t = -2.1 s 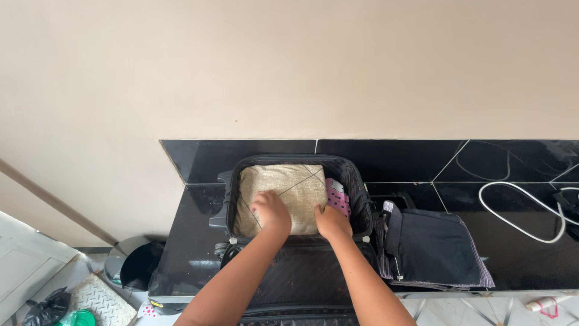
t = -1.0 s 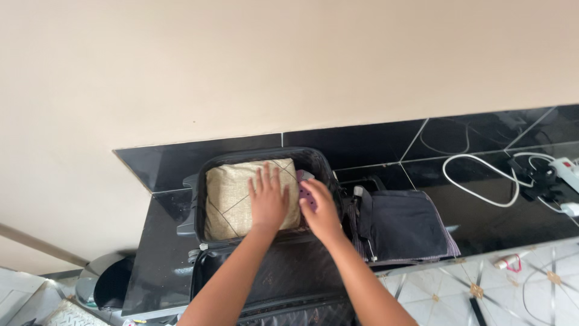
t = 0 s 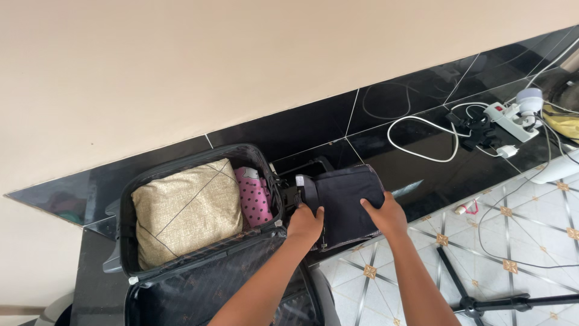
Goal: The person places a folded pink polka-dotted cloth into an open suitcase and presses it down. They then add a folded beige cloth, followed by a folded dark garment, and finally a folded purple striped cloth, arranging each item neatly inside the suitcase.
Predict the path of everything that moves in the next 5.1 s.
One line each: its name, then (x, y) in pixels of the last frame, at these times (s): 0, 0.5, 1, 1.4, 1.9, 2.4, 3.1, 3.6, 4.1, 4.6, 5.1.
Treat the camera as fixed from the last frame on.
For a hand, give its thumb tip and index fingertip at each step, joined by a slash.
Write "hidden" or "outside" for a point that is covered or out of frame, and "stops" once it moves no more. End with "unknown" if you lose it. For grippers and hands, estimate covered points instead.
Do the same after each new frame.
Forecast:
folded dark garment: (344, 204) (343, 200) (330, 188) (284, 224) (215, 259) (207, 263) (209, 258) (205, 258) (213, 256) (199, 264) (194, 265)
left hand: (321, 209)/(303, 211) (318, 200)/(298, 208) (281, 183)/(315, 193) (251, 208)/(251, 199) (185, 240)/(183, 241) (185, 236)/(183, 245) (181, 235)/(181, 240) (184, 235)/(182, 241) (185, 240)/(172, 236) (171, 240)/(175, 238) (229, 244)/(211, 222)
right hand: (362, 202)/(381, 197) (359, 195)/(364, 180) (350, 190)/(356, 168) (315, 222)/(326, 197) (245, 242)/(267, 218) (155, 298)/(155, 260) (222, 244)/(229, 218) (211, 255)/(215, 231) (250, 227)/(269, 214) (231, 226)/(238, 219) (234, 217)/(244, 207)

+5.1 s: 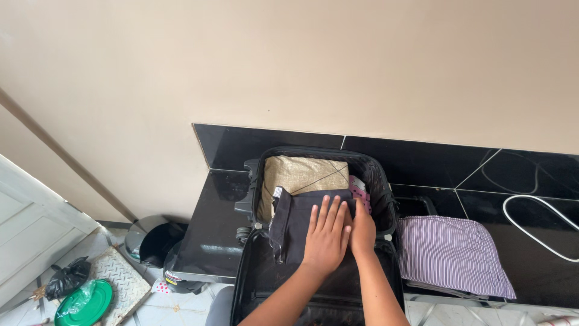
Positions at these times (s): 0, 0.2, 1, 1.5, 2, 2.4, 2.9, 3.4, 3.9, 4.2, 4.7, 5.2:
left hand: (345, 225)/(338, 199) (339, 251)/(334, 224) (335, 294)/(319, 263) (351, 269)/(350, 236) (347, 266)/(348, 239) (347, 291)/(354, 270) (290, 186)/(277, 195) (301, 211)/(298, 195) (300, 197)/(296, 195) stops
right hand: (344, 206)/(352, 202) (344, 204)/(352, 199) (339, 207)/(347, 202) (339, 205)/(339, 205) (340, 203)/(345, 198) (343, 203)/(347, 200) (353, 199)/(360, 208) (349, 182)/(348, 186) (339, 197)/(345, 187) (354, 202)/(363, 201) (309, 217)/(321, 197) (347, 196)/(358, 189)

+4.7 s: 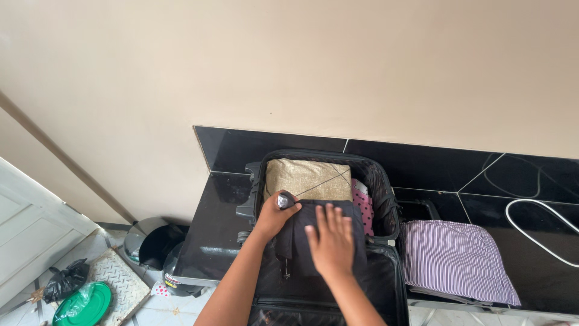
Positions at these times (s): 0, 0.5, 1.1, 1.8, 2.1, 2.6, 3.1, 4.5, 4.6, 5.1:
right hand: (309, 225)/(322, 205) (347, 204)/(359, 196) (312, 235)/(324, 214) (282, 275)/(296, 244) (290, 290)/(286, 280) (337, 255)/(322, 257) (361, 234)/(343, 243) (343, 201)/(347, 202) (343, 200)/(348, 202) (280, 235)/(292, 211)

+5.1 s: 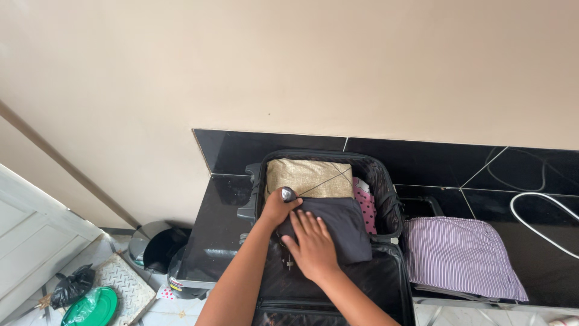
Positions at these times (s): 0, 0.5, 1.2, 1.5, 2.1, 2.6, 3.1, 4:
left hand: (301, 201)/(295, 197) (301, 199)/(296, 194) (302, 198)/(296, 193) (301, 198)/(296, 194) (301, 199)/(296, 195) (300, 199)/(295, 195) (301, 200)/(296, 196) (349, 245)/(345, 212)
right hand: (283, 236)/(295, 211) (339, 209)/(345, 196) (315, 231)/(326, 211) (285, 282)/(284, 270) (276, 292)/(275, 294) (337, 245)/(348, 222) (349, 209)/(364, 207) (345, 201)/(352, 206)

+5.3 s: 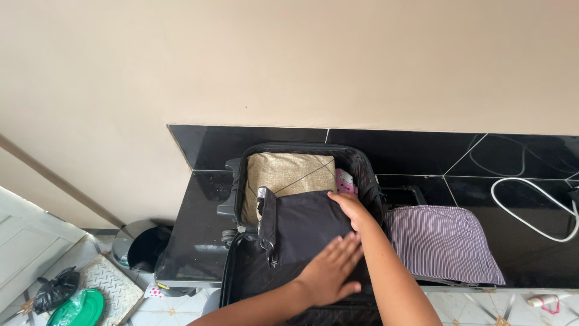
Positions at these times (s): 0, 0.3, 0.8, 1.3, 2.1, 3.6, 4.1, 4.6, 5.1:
folded dark garment: (307, 226) (306, 227) (306, 227) (307, 228) (305, 229) (307, 225) (307, 222) (312, 215) (308, 206)
left hand: (360, 284)/(361, 247) (344, 283)/(348, 267) (346, 299)/(352, 281) (349, 238)/(335, 209) (321, 282)/(332, 262) (297, 262)/(315, 230) (280, 196)/(269, 202) (289, 198)/(270, 177) (283, 184)/(266, 178)
right hand: (329, 193)/(332, 197) (328, 195)/(330, 207) (326, 194)/(330, 205) (329, 194)/(330, 202) (327, 196)/(332, 201) (332, 189)/(335, 195) (340, 188)/(341, 190) (331, 201)/(344, 192) (334, 189)/(346, 190)

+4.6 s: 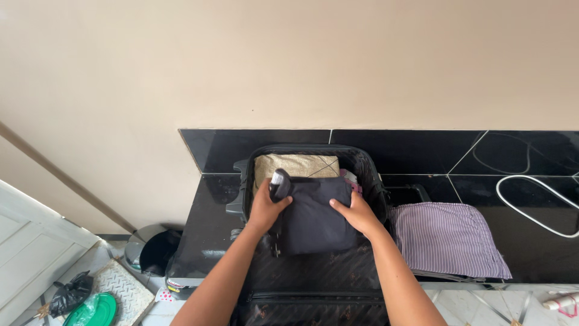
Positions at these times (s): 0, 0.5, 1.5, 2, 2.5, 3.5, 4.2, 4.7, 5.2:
folded dark garment: (314, 215) (310, 207) (313, 220) (308, 211) (311, 210) (308, 210) (308, 209) (308, 210) (289, 206)
left hand: (291, 198)/(273, 178) (286, 186)/(269, 181) (289, 194)/(273, 182) (288, 187)/(274, 175) (283, 189)/(271, 175) (284, 188)/(273, 177) (283, 184)/(276, 181) (288, 197)/(280, 186) (280, 183)/(275, 183)
right hand: (332, 201)/(345, 193) (335, 190)/(347, 192) (284, 208)/(294, 190) (329, 210)/(343, 195) (267, 210)/(283, 191) (312, 210)/(323, 198) (328, 217)/(351, 211) (318, 223)/(333, 212) (299, 227)/(302, 204)

